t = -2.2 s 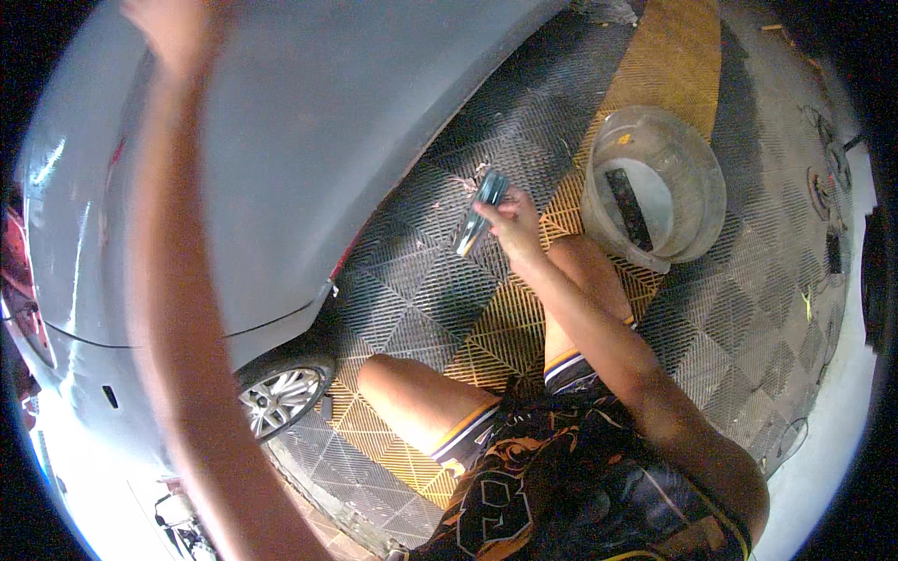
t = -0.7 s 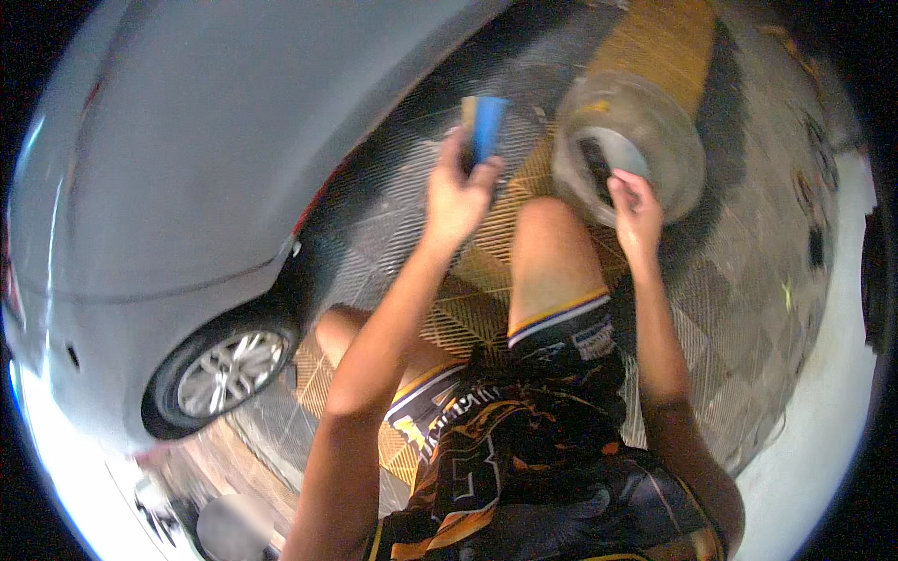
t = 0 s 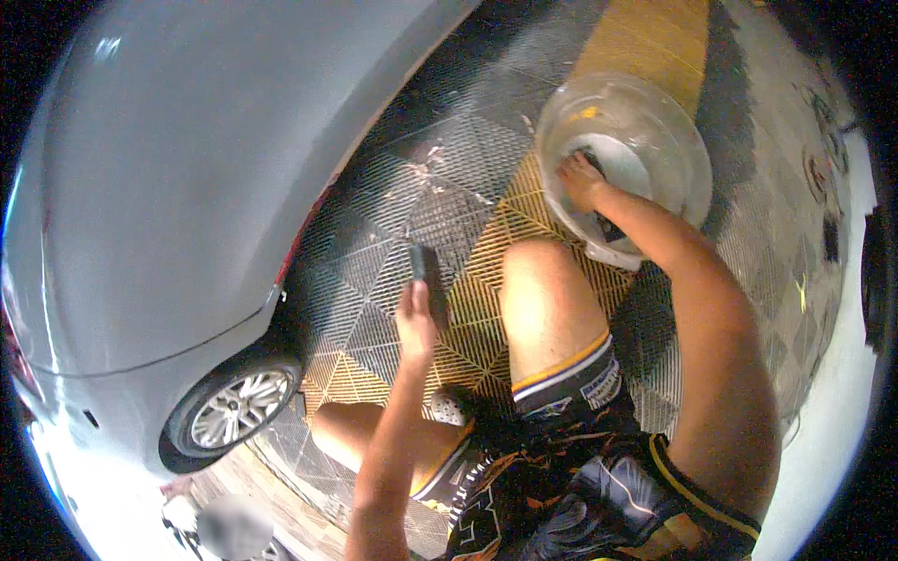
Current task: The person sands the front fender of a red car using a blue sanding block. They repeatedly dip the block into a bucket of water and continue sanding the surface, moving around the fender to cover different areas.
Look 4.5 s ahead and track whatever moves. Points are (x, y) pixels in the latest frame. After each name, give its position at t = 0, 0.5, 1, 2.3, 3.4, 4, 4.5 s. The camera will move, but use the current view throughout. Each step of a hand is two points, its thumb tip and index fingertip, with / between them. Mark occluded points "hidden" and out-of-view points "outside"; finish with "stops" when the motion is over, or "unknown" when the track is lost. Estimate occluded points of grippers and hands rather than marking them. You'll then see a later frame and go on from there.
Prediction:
blue sanding block: (422, 280) (423, 317) (488, 159) (598, 133) (591, 124) (588, 117) (599, 121)
large black and tan sandpaper sheet: hidden hidden hidden hidden (578, 179) (576, 172) (661, 159)
folded black and tan sandpaper sheet: (434, 288) (428, 324) (494, 170) (604, 147) (594, 133) (591, 124) (604, 128)
worn black and tan sandpaper piece: hidden (596, 163) (630, 134) (635, 167) (658, 158) stops
left hand: (425, 279)/(435, 282) (411, 314)/(420, 312) (489, 162)/(487, 155) (604, 156)/(585, 126) (595, 147)/(574, 117) (600, 143)/(580, 114) (607, 146)/(588, 109)
right hand: (582, 194)/(578, 175) (595, 173)/(595, 150) (629, 130)/(626, 120) (627, 161)/(623, 153) (581, 208)/(575, 185) (574, 194)/(572, 183) (665, 122)/(666, 118)

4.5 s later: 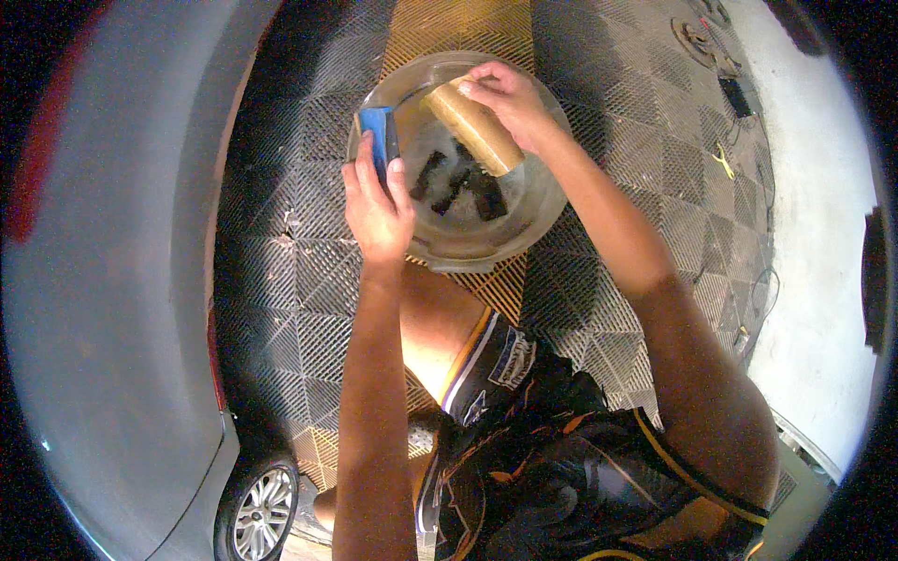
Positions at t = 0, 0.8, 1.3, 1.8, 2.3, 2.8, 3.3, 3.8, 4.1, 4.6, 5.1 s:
blue sanding block: (376, 140) (451, 162) (417, 155) (323, 283) (317, 394) (301, 414) (304, 408) (293, 399) (285, 396) (318, 352) (462, 170)
large black and tan sandpaper sheet: (474, 128) (493, 192) (496, 177) (451, 137) (293, 330) (287, 346) (254, 358) (278, 340) (309, 257) (318, 284) (562, 116)
small black and tan sandpaper piece: hidden hidden hidden hidden hidden hidden hidden (255, 364) (263, 373) (342, 342) (342, 328)
folded black and tan sandpaper sheet: (391, 139) (419, 134) (458, 137) (466, 184) stops
left hand: (397, 162)/(360, 136) (469, 175)/(422, 129) (414, 157)/(391, 155) (268, 271)/(297, 240) (294, 351)/(274, 323) (277, 378)/(278, 364) (281, 375)/(279, 370) (266, 376)/(269, 372) (252, 378)/(256, 376) (281, 310)/(279, 288) (467, 131)/(454, 132)
right hand: (460, 87)/(463, 80) (466, 147)/(464, 142) (468, 134)/(478, 137) (483, 172)/(470, 169) (304, 313)/(297, 308) (276, 327)/(269, 309) (268, 364)/(270, 351) (271, 321)/(275, 319) (302, 225)/(306, 184) (326, 248)/(306, 235) (566, 123)/(597, 82)

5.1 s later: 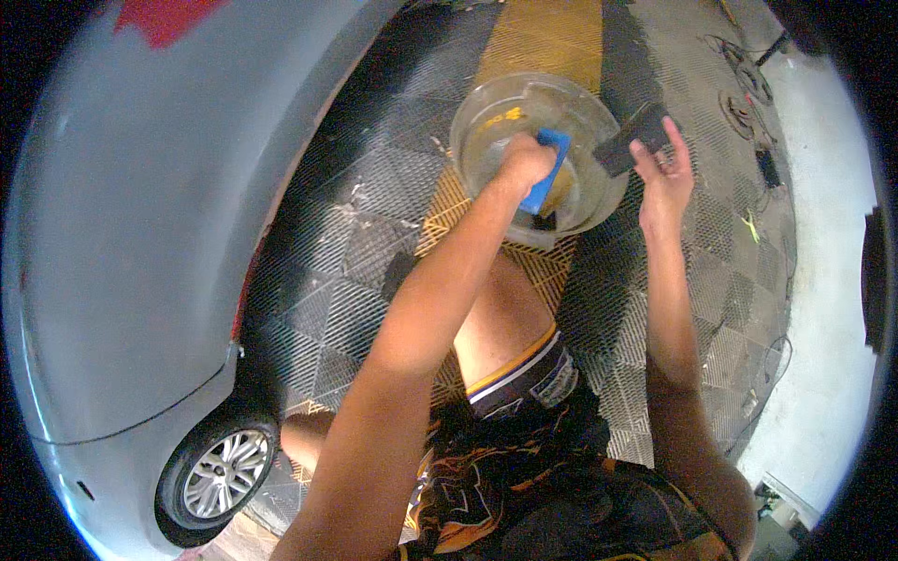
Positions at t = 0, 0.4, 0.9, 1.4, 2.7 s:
blue sanding block: (544, 173) (545, 208) stops
large black and tan sandpaper sheet: (631, 140) (565, 149) (447, 144) (391, 199) hidden
clear plastic bucket: (539, 157) (539, 157) (539, 157) (539, 157) (539, 176)
left hand: (552, 145)/(540, 147) (556, 173)/(534, 124) (416, 148)/(374, 116) (361, 212)/(353, 209) (396, 187)/(434, 147)
right hand: (635, 145)/(660, 119) (576, 149)/(568, 119) (468, 136)/(456, 105) (405, 185)/(398, 169) (546, 87)/(569, 87)

